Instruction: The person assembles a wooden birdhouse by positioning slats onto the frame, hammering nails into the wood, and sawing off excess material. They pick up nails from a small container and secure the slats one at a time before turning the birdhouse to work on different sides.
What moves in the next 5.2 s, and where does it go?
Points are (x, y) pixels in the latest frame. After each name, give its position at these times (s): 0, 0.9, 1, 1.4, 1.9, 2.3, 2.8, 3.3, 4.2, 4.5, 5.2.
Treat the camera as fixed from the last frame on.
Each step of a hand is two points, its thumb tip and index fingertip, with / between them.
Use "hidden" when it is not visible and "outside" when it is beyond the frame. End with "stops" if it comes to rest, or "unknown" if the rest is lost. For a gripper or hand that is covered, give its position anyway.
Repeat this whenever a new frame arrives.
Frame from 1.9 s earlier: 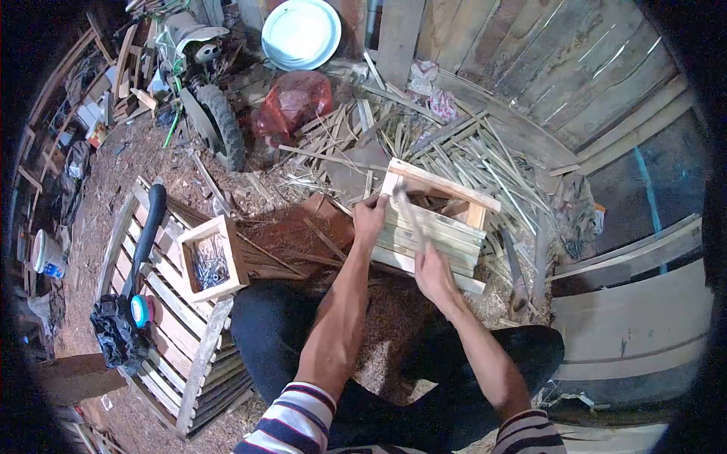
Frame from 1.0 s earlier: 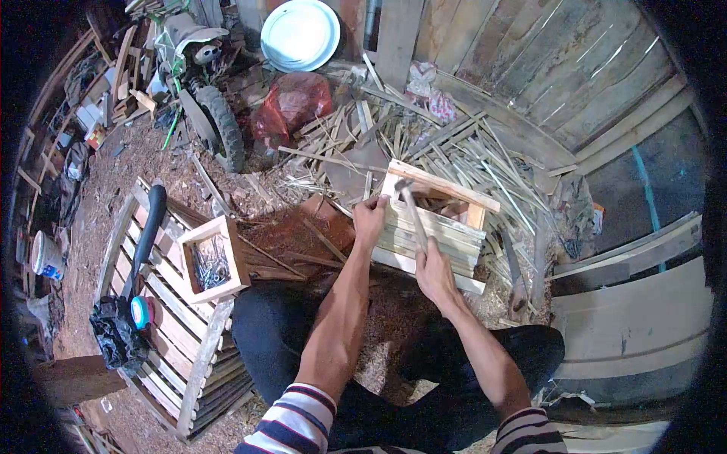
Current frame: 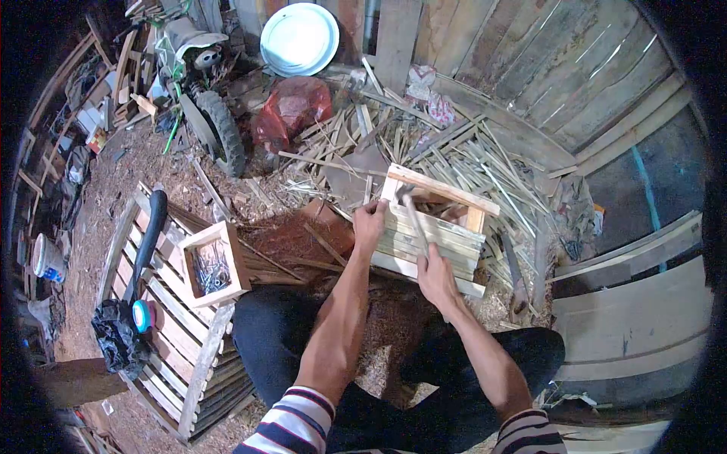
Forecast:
wooden-handled hammer: (417, 226) (424, 227) (414, 232) (418, 226) (423, 223) (416, 231) (416, 233) (417, 227) (496, 245) stops
right hand: (419, 254)/(427, 248) (425, 252)/(432, 245) (424, 258)/(429, 246) (420, 256)/(427, 247) (423, 253)/(431, 246) (423, 259)/(430, 251) (422, 258)/(430, 250) (422, 261)/(429, 255) (486, 245)/(486, 248) (482, 240)/(480, 242) (481, 247)/(481, 243)

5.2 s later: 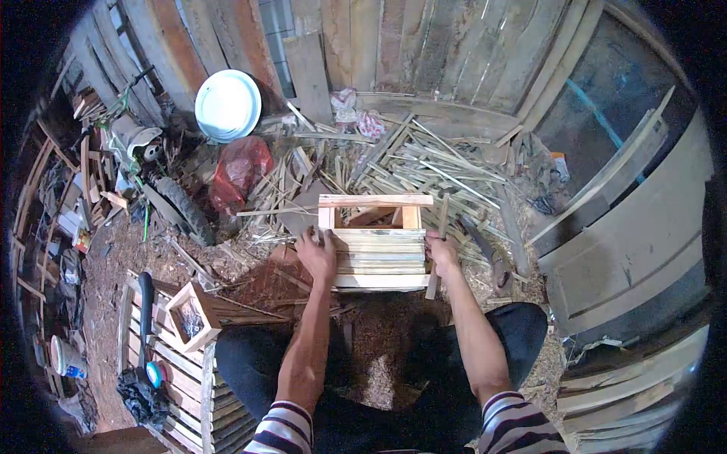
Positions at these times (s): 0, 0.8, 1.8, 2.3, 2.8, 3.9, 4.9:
wooden-handled hammer: (440, 233) (430, 207) (170, 281) (171, 285) (161, 290) (466, 233) (440, 242)
left hand: (326, 235)/(311, 228) (392, 255)/(393, 234) (183, 310)/(181, 311) (189, 314)/(183, 311) (162, 320)/(160, 310) (413, 219)/(410, 213) (418, 227)/(415, 226)
right hand: (429, 239)/(428, 235) (424, 220)/(430, 224) (185, 301)/(193, 293) (187, 305)/(194, 297) (172, 312)/(181, 306) (451, 236)/(449, 238) (430, 247)/(426, 239)

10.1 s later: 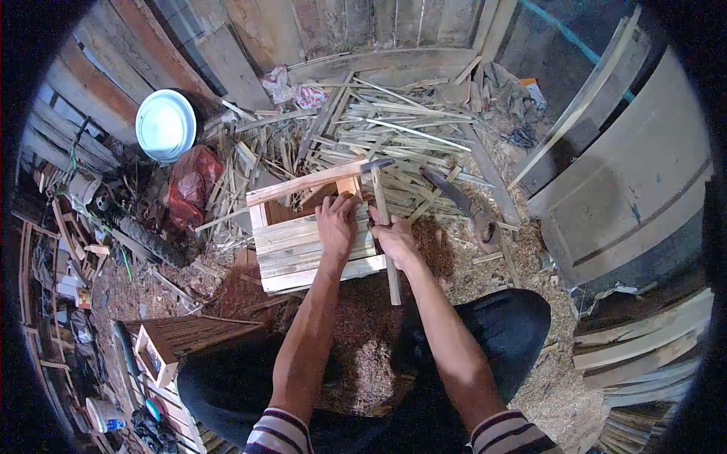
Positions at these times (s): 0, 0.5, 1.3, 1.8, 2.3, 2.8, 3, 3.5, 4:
right hand: (374, 229)/(375, 212) (378, 229)/(374, 215) (382, 226)/(391, 224) (395, 245)/(406, 240) (393, 244)/(402, 237) (395, 242)/(404, 237) (394, 245)/(403, 236) (393, 241)/(404, 234) (397, 231)/(408, 225)

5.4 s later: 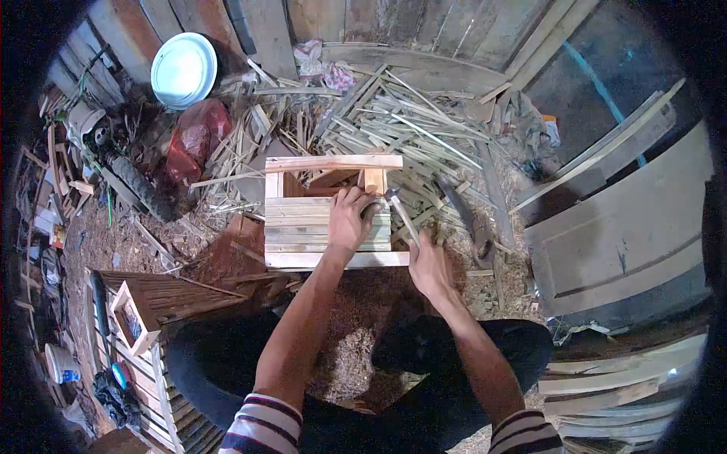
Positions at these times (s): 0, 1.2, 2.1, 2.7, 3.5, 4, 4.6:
wooden-handled hammer: (408, 222) (419, 214) (416, 212) (415, 216) (422, 214) (412, 221) (408, 227)

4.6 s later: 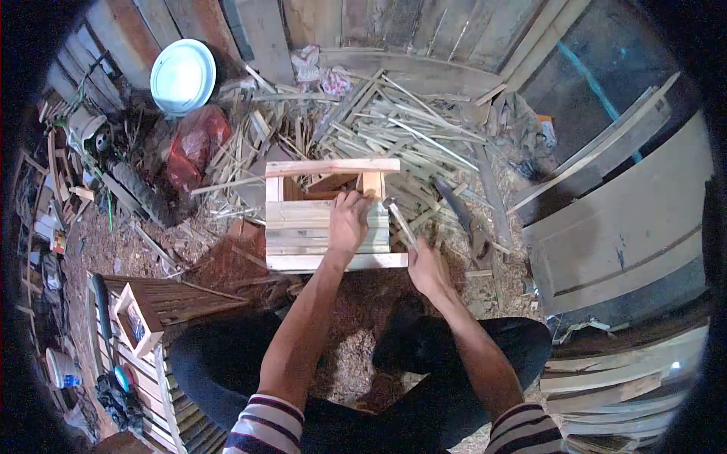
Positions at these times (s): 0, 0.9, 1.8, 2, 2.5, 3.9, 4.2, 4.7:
wooden-handled hammer: (406, 228) (408, 226) (397, 233) (406, 222) (409, 220) (441, 289) (433, 285) (433, 285)
left hand: (366, 211)/(371, 201) (364, 210)/(372, 199) (359, 212)/(368, 203) (358, 212)/(366, 201) (358, 208)/(364, 200) (422, 262)/(417, 257) (449, 250)/(445, 244) (471, 238)/(470, 227)
right hand: (412, 243)/(421, 238) (415, 244)/(421, 243) (404, 254)/(411, 248) (407, 246)/(416, 241) (410, 244)/(419, 242) (440, 275)/(440, 256) (480, 256)/(490, 254) (476, 239)/(471, 245)

